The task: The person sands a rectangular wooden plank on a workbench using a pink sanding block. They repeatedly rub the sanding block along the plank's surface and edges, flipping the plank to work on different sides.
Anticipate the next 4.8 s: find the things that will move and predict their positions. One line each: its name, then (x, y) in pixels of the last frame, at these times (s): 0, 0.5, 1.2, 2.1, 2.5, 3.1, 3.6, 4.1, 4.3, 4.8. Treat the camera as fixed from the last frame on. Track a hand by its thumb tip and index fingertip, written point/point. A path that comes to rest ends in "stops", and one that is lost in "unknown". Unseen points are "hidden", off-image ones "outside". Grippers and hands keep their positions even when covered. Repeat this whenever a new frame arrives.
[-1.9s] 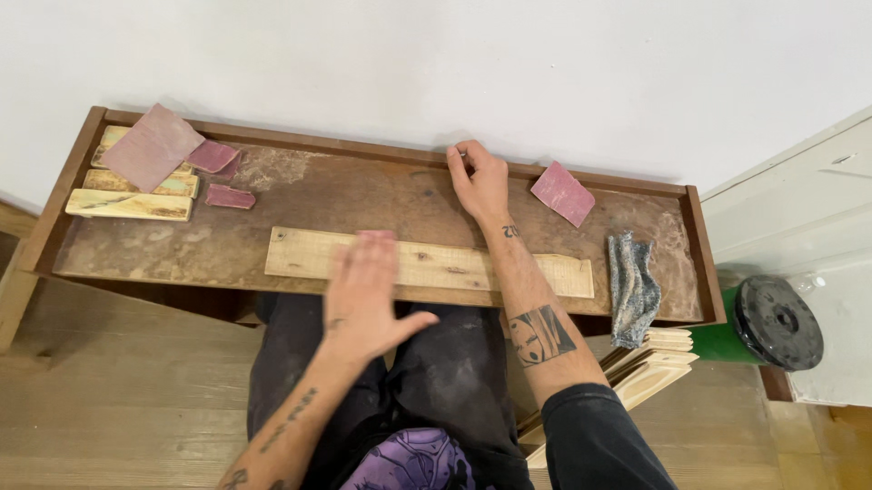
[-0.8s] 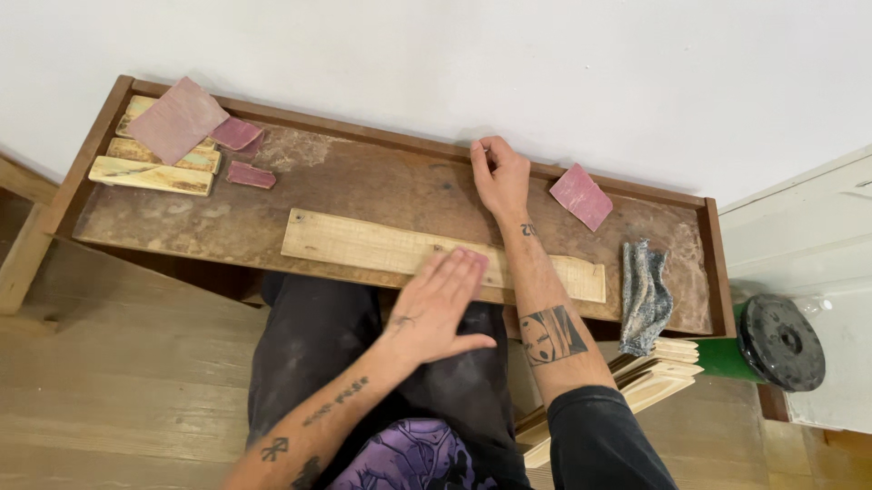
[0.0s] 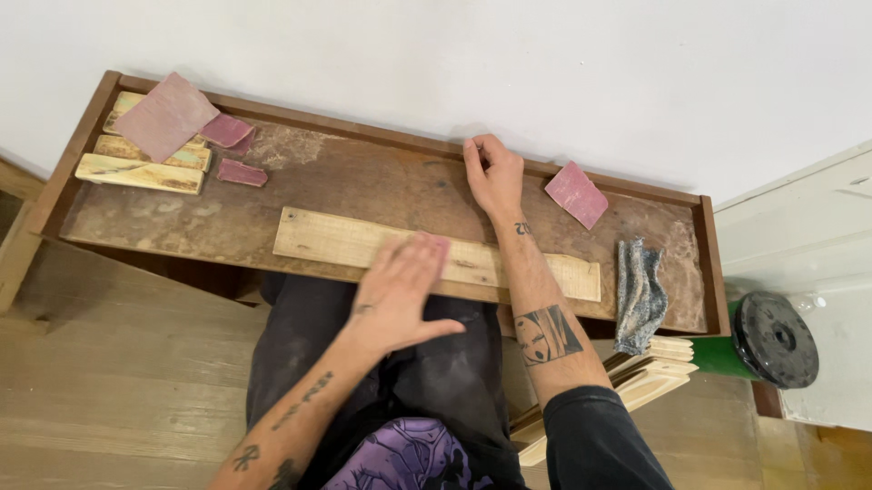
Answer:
folded pink sandpaper: (429, 250) (486, 264) (446, 266) (450, 238) (453, 252) (443, 266) (455, 250) (490, 260) (488, 262) (505, 257)
left hand: (465, 333)/(441, 248) (521, 363)/(497, 265) (458, 314)/(462, 271) (440, 221)/(464, 216) (440, 231)/(466, 229) (440, 241)/(438, 237) (423, 233)/(434, 211) (427, 285)/(439, 241) (431, 280)/(439, 245) (436, 251)/(433, 244)
right hand: (472, 144)/(469, 153) (470, 144)/(468, 153) (470, 144)/(468, 155) (464, 234)/(465, 222) (462, 255)/(464, 267) (439, 276)/(442, 271) (454, 272)/(454, 260) (475, 273)/(487, 257) (477, 275)/(484, 257) (496, 261)/(506, 242)

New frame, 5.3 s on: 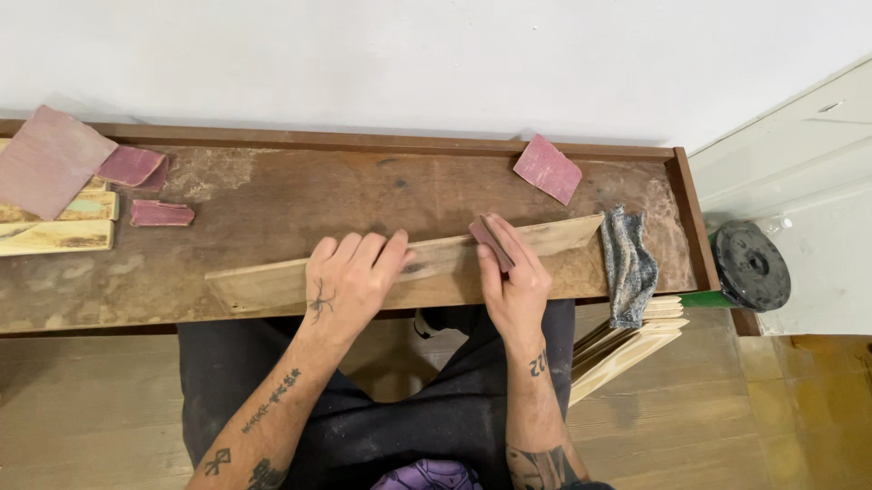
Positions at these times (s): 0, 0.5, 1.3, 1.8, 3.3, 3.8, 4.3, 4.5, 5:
folded pink sandpaper: (490, 244) (515, 249) (452, 267) (465, 273) (532, 252) (480, 265) (448, 278) (526, 259) (529, 255)
left hand: (412, 256)/(400, 242) (428, 263)/(400, 262) (427, 265)/(400, 265) (426, 266)/(399, 267) stops
right hand: (483, 242)/(488, 218) (510, 241)/(511, 216) (457, 266)/(461, 231) (476, 270)/(483, 236) (532, 259)/(541, 225) (487, 278)/(493, 238) (457, 273)/(463, 243) (514, 262)/(524, 232) (528, 261)/(532, 232)

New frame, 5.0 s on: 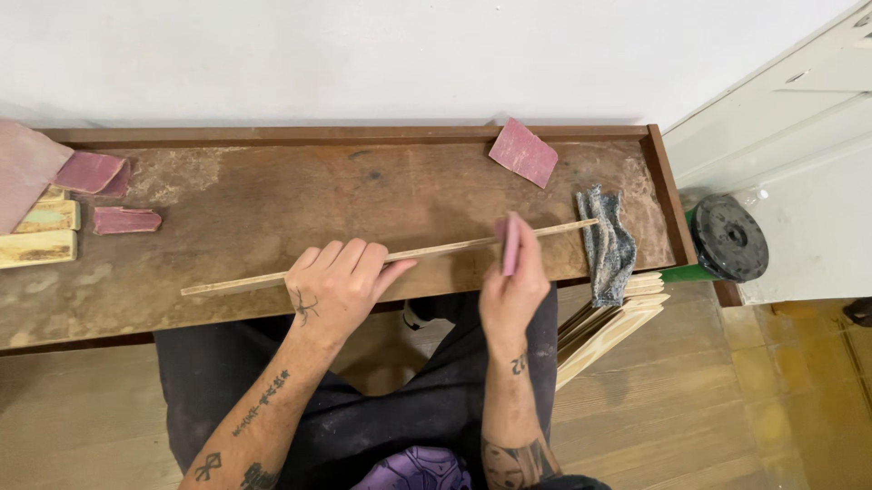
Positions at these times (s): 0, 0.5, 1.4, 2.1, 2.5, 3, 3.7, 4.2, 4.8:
folded pink sandpaper: (508, 244) (461, 259) (454, 262) (517, 244) (489, 247) (522, 247) (420, 276) (460, 258) (493, 255)
right hand: (507, 250)/(509, 220) (464, 261)/(467, 228) (463, 260)/(458, 229) (507, 247)/(510, 217) (483, 251)/(488, 225) (505, 254)/(516, 223) (425, 269)/(423, 241) (468, 263)/(467, 231) (491, 255)/(494, 227)

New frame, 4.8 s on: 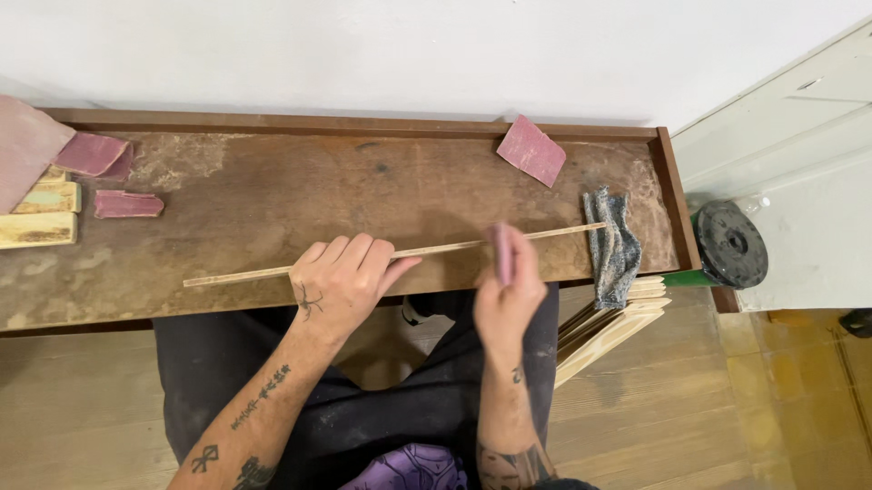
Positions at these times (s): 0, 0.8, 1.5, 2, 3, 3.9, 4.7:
folded pink sandpaper: (501, 253) (508, 248) (444, 269) (515, 247) (445, 265) (476, 252) (520, 250)
right hand: (499, 253)/(503, 225) (502, 256)/(500, 225) (456, 262)/(456, 236) (509, 253)/(517, 216) (430, 265)/(429, 240) (465, 254)/(473, 225) (508, 246)/(480, 244)

